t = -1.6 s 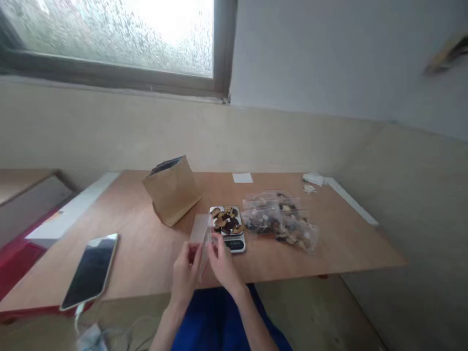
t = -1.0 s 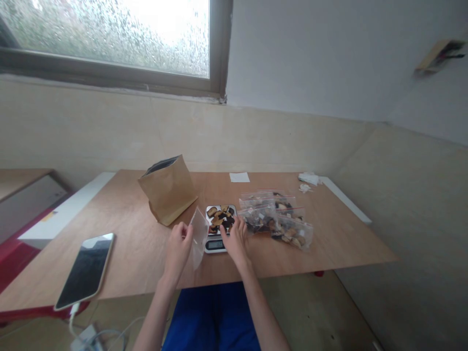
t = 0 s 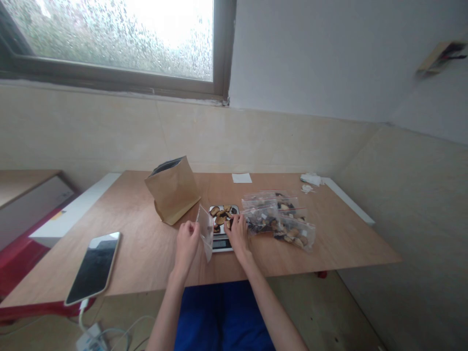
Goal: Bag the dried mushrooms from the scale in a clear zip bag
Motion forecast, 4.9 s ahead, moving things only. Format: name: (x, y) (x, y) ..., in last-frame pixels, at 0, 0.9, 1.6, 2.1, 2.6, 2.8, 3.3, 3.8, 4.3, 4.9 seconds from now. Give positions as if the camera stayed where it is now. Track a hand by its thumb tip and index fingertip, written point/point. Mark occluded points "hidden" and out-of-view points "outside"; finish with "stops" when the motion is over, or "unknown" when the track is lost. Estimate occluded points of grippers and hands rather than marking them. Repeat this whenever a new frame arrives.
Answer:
clear zip bag: (205, 232) (208, 233) (208, 242) (199, 232) (199, 233) (200, 234) (203, 235) stops
handful of dried mushroom slices: (229, 223) (231, 215) (208, 225) hidden hidden hidden hidden hidden hidden hidden
handful of dried mushroom slices: (222, 216) (222, 216) (220, 219) (218, 221) (219, 223) (220, 221) (214, 222) (205, 225) (206, 231) hidden
right hand: (227, 222)/(231, 219) (228, 213)/(225, 211) (210, 225)/(205, 217) (212, 221)/(215, 208) (216, 221)/(217, 218) (219, 218)/(217, 219) unknown

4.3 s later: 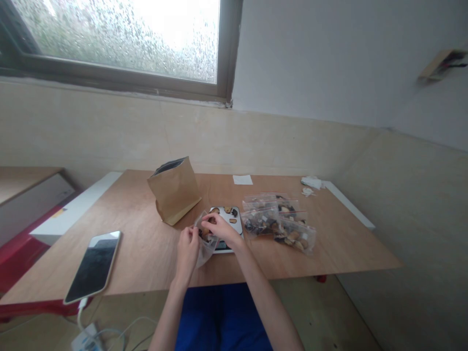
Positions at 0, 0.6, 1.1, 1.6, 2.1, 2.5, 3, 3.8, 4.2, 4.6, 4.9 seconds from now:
tan dried mushroom slice: (228, 210) (228, 210) (228, 213) (228, 214) (208, 225) hidden hidden hidden hidden hidden hidden
dark dried mushroom slice: (235, 213) hidden hidden hidden hidden (226, 215) (224, 220) (221, 226) (208, 232) hidden hidden
left hand: (197, 226)/(196, 236) (195, 225)/(195, 235) (195, 226)/(196, 236) (196, 226)/(196, 236) (195, 226)/(195, 236) (194, 226)/(195, 236) (194, 226)/(194, 237) (192, 227)/(192, 236) (190, 227)/(192, 235) (187, 226)/(188, 235) (186, 229)/(187, 235)
right hand: (201, 223)/(203, 220) (225, 216)/(225, 204) (228, 216)/(224, 212) (232, 216)/(227, 213) (204, 222)/(200, 218) (226, 217)/(221, 212) (229, 213)/(222, 212) (221, 227)/(217, 225) (207, 229)/(205, 226) (214, 218)/(208, 213) (214, 210)/(210, 206)

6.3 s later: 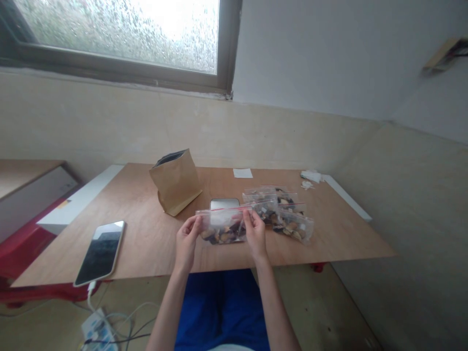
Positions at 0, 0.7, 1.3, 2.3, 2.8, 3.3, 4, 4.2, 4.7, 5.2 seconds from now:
clear zip bag: (222, 226) (226, 231) (223, 227) (225, 238) (235, 234) (231, 233) (227, 238) stops
right hand: (245, 211)/(238, 214) (255, 214)/(246, 218) (245, 216)/(240, 217) (254, 213)/(245, 220) (266, 213)/(257, 218) (262, 212)/(252, 217) (247, 219)/(241, 219) (246, 220)/(242, 221) (250, 219)/(243, 221) (253, 218)/(242, 222)

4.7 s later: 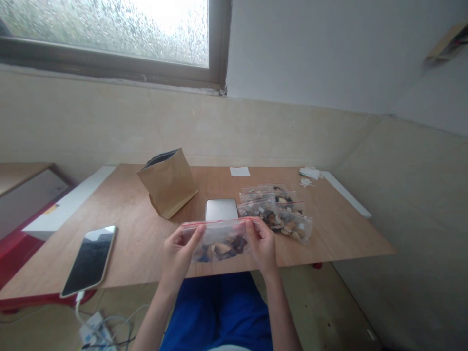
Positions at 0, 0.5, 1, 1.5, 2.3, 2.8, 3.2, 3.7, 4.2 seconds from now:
left hand: (204, 226)/(204, 226) (207, 233)/(208, 234) (206, 230)/(207, 227) (205, 231)/(208, 230) (209, 232)/(211, 233) (213, 235)/(214, 238) (214, 236)/(215, 237) (212, 237)/(212, 238) (211, 236)/(210, 236)
right hand: (246, 222)/(239, 224) (249, 221)/(238, 225) (239, 225)/(235, 226) (237, 227)/(236, 230) (231, 229)/(230, 233) (228, 235)/(226, 236) (229, 234)/(228, 237) (218, 235)/(217, 236) (216, 236)/(215, 235)

